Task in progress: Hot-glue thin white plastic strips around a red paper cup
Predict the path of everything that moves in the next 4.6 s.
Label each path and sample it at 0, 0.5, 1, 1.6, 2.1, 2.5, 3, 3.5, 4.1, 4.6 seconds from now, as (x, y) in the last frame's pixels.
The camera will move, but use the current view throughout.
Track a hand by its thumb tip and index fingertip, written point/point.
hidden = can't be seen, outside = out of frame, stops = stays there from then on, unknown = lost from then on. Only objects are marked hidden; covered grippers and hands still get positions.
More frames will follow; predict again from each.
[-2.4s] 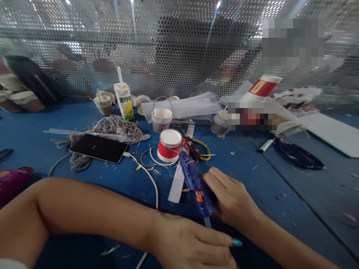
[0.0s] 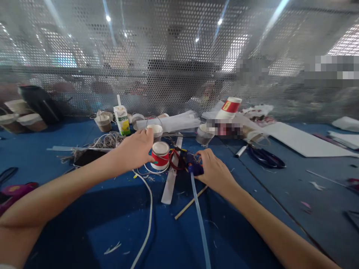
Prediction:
red and white paper cup: (160, 155) (160, 156) (173, 154) (172, 161) (172, 162) (173, 165) (170, 165) (171, 164) (169, 164) (167, 163)
left hand: (151, 158)/(153, 133) (156, 165)/(161, 152) (177, 161)/(179, 150) (175, 168)/(177, 156) (172, 167)/(181, 157) (171, 169)/(181, 158) (171, 175)/(179, 161) (166, 172)/(178, 159) (162, 171)/(177, 159) (157, 167)/(181, 159)
right hand: (193, 168)/(195, 158) (192, 166)/(199, 153) (208, 187)/(214, 175) (197, 184)/(196, 182) (203, 177)/(200, 181) (202, 182)/(199, 185) (193, 184)/(192, 182) (203, 176)/(199, 183) (196, 187)/(194, 186) (203, 176)/(196, 184)

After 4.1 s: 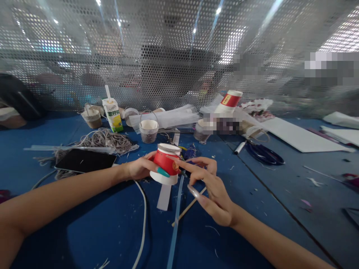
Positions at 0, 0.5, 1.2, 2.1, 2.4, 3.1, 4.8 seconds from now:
red and white paper cup: (166, 164) (164, 163) (163, 153) (156, 152) (155, 152) (153, 154) (153, 154)
blue hot glue gun: (190, 161) (190, 161) (192, 163) (207, 160) (202, 165) (195, 169) (184, 181)
left hand: (158, 172)/(175, 157) (153, 168)/(179, 158) (165, 156)/(171, 148) (154, 164)/(160, 144) (149, 167)/(161, 146) (152, 153)/(146, 113) (203, 247)/(238, 255)
right hand: (196, 190)/(194, 189) (204, 177)/(196, 186) (195, 170)/(198, 160) (199, 163)/(202, 165) (194, 169)/(194, 172) (187, 170)/(191, 173) (187, 181)/(182, 178)

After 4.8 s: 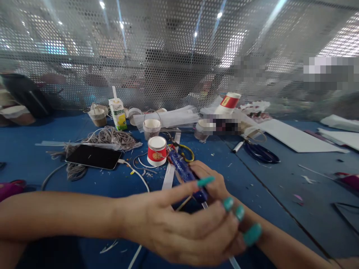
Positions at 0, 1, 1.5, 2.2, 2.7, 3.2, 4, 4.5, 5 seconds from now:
blue hot glue gun: (186, 173) (172, 184) stops
left hand: (202, 222)/(231, 225) (200, 250)/(195, 242) (199, 242)/(197, 241) (200, 241)/(192, 235) (199, 238)/(192, 235) (199, 242)/(192, 235) (201, 242)/(192, 234) (200, 243)/(193, 235) (200, 243)/(195, 237)
right hand: (188, 175)/(183, 172) (176, 183)/(170, 176) (176, 183)/(168, 175) (176, 183)/(171, 181) (176, 181)/(173, 183) (177, 180)/(174, 183) (178, 180)/(175, 184) (179, 179)/(177, 184) (181, 179)/(178, 184)

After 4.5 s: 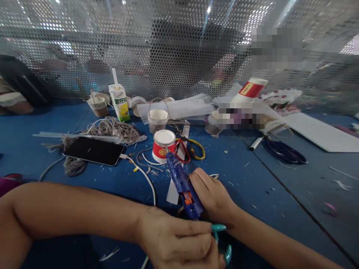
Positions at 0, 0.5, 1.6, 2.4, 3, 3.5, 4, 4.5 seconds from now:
blue hot glue gun: (184, 186) (185, 186) (188, 184) (190, 179) (190, 176) (193, 170) (206, 158) (204, 158)
left hand: (219, 266)/(207, 252) (218, 266)/(210, 254) (220, 261)/(208, 249) (217, 255)/(209, 245) (215, 255)/(208, 239) (208, 240)/(206, 230) (178, 178)/(217, 163) (156, 158)/(163, 125)
right hand: (192, 184)/(187, 186) (194, 184)/(188, 186) (197, 182)/(191, 186) (199, 176)/(193, 184) (200, 174)/(195, 182) (197, 172)/(194, 174) (201, 159)/(209, 157) (194, 172)/(207, 145)

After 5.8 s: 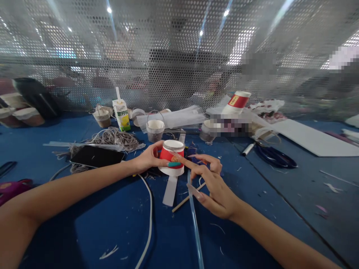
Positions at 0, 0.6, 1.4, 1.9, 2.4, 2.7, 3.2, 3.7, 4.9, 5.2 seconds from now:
blue hot glue gun: (194, 159) (194, 159) (194, 159) (194, 159) (194, 159) (194, 159) (194, 159) (195, 162) (210, 166) (213, 166)
left hand: (172, 165)/(176, 146) (171, 159)/(174, 143) (172, 161)/(175, 145) (169, 161)/(177, 148) (165, 162)/(176, 151) (164, 162)/(176, 152) (164, 161)/(177, 153) (164, 160)/(176, 151) (170, 157)/(175, 151) (170, 156)/(175, 152)
right hand: (193, 189)/(190, 180) (212, 176)/(211, 174) (203, 172)/(200, 174) (200, 183)/(197, 180) (212, 170)/(206, 178) (221, 161)/(221, 158) (204, 170)/(205, 165) (203, 160)/(209, 156) (197, 174)/(200, 171) (199, 172)/(202, 174)

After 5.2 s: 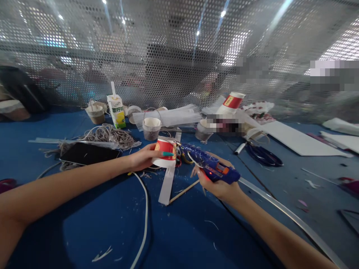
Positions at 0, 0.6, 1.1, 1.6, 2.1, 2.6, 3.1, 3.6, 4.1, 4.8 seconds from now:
left hand: (166, 154)/(171, 150) (167, 155)/(173, 151) (166, 158)/(173, 151) (166, 157)/(173, 152) (166, 158)/(173, 151) (165, 158)/(173, 152) (165, 162)/(172, 153) stops
right hand: (195, 170)/(197, 172) (195, 167)/(199, 172) (194, 167)/(198, 173) (194, 167)/(200, 173) (193, 168)/(200, 173) (194, 168)/(204, 172) (194, 169)/(203, 175) (194, 170)/(204, 176) stops

